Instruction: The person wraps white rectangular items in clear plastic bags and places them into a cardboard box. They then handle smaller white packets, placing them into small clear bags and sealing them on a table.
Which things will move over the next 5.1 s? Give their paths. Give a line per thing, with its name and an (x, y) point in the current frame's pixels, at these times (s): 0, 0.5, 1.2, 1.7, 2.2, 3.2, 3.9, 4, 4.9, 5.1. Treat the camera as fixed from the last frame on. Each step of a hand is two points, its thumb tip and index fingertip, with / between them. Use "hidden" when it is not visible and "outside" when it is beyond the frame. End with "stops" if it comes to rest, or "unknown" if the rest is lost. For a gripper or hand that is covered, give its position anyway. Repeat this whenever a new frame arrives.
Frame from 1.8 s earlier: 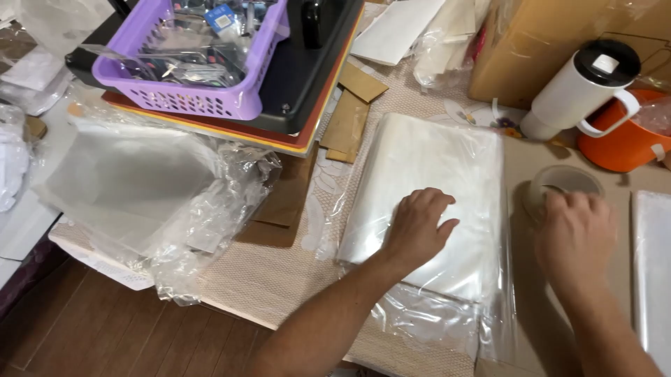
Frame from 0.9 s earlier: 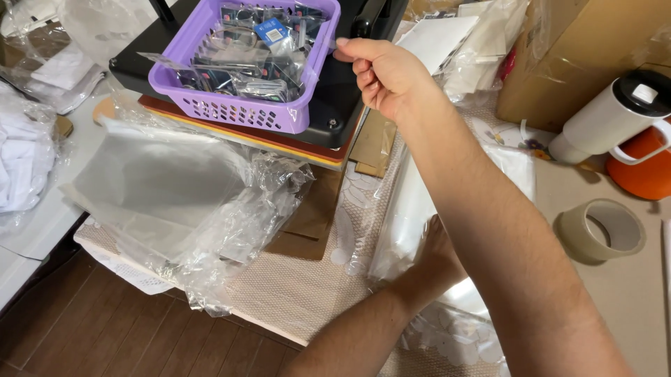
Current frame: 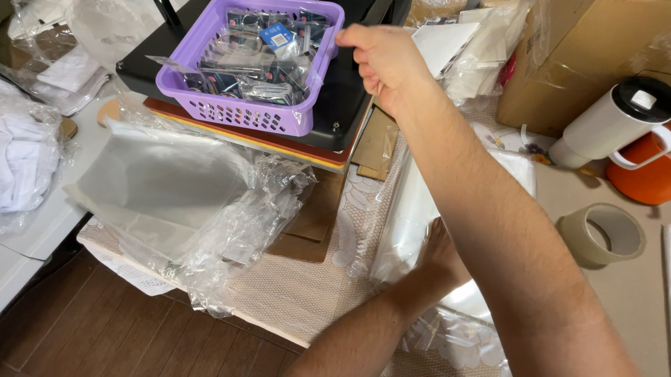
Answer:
bagged stack of clear plastic sheets: (440, 225) (440, 225) (454, 230) (449, 230) (445, 234) (461, 236) (471, 233) (476, 222) (493, 206) (502, 203)
left hand: (470, 251)/(469, 238) (484, 249)/(474, 228) (341, 318)/(362, 304) (329, 310)/(341, 303) (330, 314)/(338, 304) (361, 332)/(368, 323) (356, 274)/(364, 270) (371, 225)/(385, 234) (470, 52)/(466, 48) (465, 47)/(462, 35)
right hand: (337, 36)/(361, 44) (480, 232)/(471, 188) outside/(545, 372) outside outside outside/(580, 374) outside outside (468, 370)/outside (562, 341)/(661, 354)

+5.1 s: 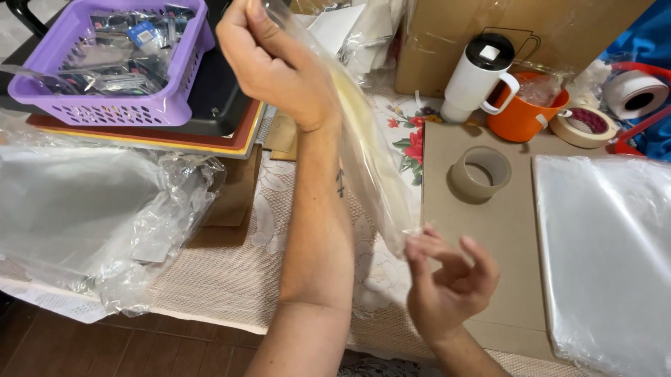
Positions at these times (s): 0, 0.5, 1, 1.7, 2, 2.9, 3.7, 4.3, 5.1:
bagged stack of clear plastic sheets: (369, 152) (355, 197) (356, 212) (354, 213) (355, 214) (357, 210) stops
left hand: (249, 12)/(255, 4) (224, 238)/(237, 247) (256, 317)/(263, 309) (249, 277)/(254, 274) (259, 265)/(262, 266) (409, 336)/(373, 264) (419, 334)/(382, 263) (418, 335)/(382, 264) (421, 339)/(388, 263)
right hand: (412, 249)/(466, 237) (462, 276)/(493, 252) (443, 333)/(445, 315) (448, 271)/(459, 257) (439, 275)/(451, 260) (437, 278)/(448, 248) (359, 262)/(369, 261) (362, 266)/(373, 260) (355, 262)/(362, 260)

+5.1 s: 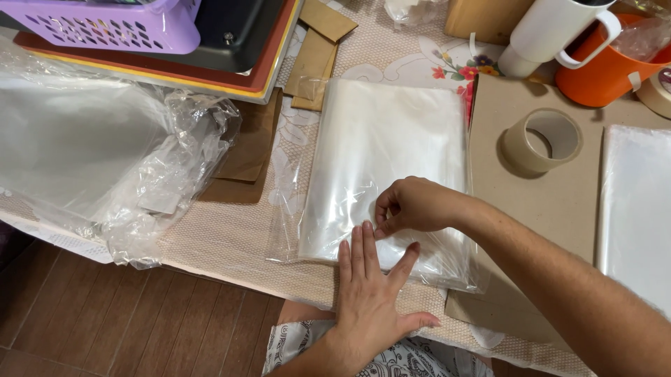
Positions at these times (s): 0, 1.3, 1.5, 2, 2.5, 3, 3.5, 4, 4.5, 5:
bagged stack of clear plastic sheets: (386, 173) (389, 179) (388, 176) (390, 180) (387, 181) (386, 180) (383, 174) (381, 178) (381, 180) (397, 184)
left hand: (443, 323)/(416, 241) (401, 293)/(389, 233) (398, 253)/(405, 217) (327, 210)/(303, 175) (270, 239)/(267, 236) (262, 244)/(264, 244) (381, 77)/(366, 54) (393, 95)/(370, 75) (385, 97)/(354, 75) (373, 100)/(339, 81)
right hand: (378, 236)/(386, 234) (445, 202)/(455, 191) (390, 252)/(389, 210) (454, 242)/(459, 205) (479, 281)/(466, 279) (473, 263)/(475, 260) (408, 69)/(423, 46) (395, 97)/(419, 84) (398, 99)/(419, 86) (471, 90)/(476, 97)

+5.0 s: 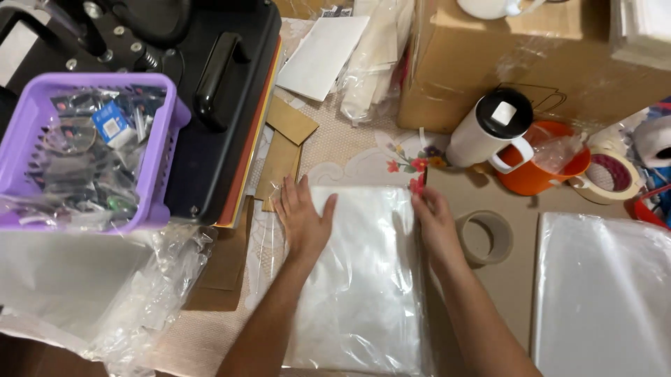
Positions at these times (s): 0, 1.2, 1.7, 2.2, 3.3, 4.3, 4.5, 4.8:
bagged stack of clear plastic sheets: (359, 274) (358, 290) outside outside outside outside outside outside
left hand: (335, 195)/(304, 176) (316, 298)/(317, 288) outside/(183, 376) outside outside outside outside outside
right hand: (415, 195)/(425, 189) (379, 297)/(381, 287) unknown

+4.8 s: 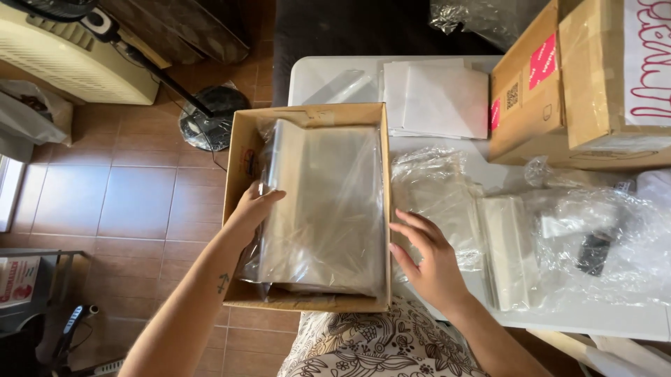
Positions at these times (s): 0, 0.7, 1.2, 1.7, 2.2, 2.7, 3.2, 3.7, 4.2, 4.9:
bagged stack of clear plastic sheets: (320, 207) (318, 207) (283, 147) (374, 173) (429, 85) (429, 84) (422, 105) (428, 100) stops
left hand: (284, 193)/(266, 184) (289, 199)/(285, 188) (259, 177)/(242, 144) (361, 196)/(338, 165) (457, 90)/(429, 77) (429, 108)/(404, 107) (441, 133)/(409, 149) (329, 205)/(319, 188) (292, 186)/(284, 205) (272, 201)/(278, 211)
right hand: (391, 246)/(390, 226) (400, 220)/(401, 208) (446, 217)/(474, 199) (556, 207)/(472, 200) (494, 130)/(478, 134) (471, 90)/(494, 81) (461, 120)/(490, 97) (428, 163)/(439, 134) (455, 180)/(469, 153) (453, 190)/(467, 161)

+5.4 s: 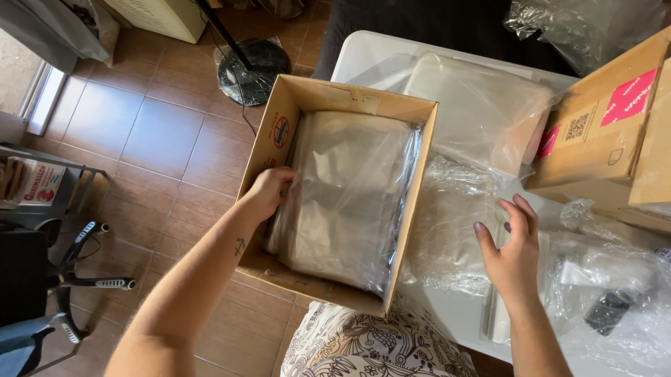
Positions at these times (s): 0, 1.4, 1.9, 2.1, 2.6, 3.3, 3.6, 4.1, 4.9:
second bagged stack of clear plastic sheets: (344, 199) (326, 126) (515, 70) (498, 112) (489, 119) stops
narrow packet of small clear bags: (520, 281) (520, 281) (520, 281) (520, 281) (520, 281) (520, 281) (520, 281) (520, 281) (501, 277)
left hand: (296, 177)/(295, 178) (305, 139)/(301, 93) (499, 80)/(495, 73) (469, 137)/(467, 136) (506, 220)/(468, 201) (411, 279)/(415, 278) (438, 281)/(441, 279) (425, 203)/(422, 193) (499, 293)/(477, 258)
right hand: (477, 223)/(502, 202) (504, 250)/(514, 229) (553, 283)/(560, 265) (556, 308)/(560, 291) (519, 293)/(521, 272) (454, 272)/(481, 262) (464, 311)/(481, 301) outside (529, 331)/(519, 334)

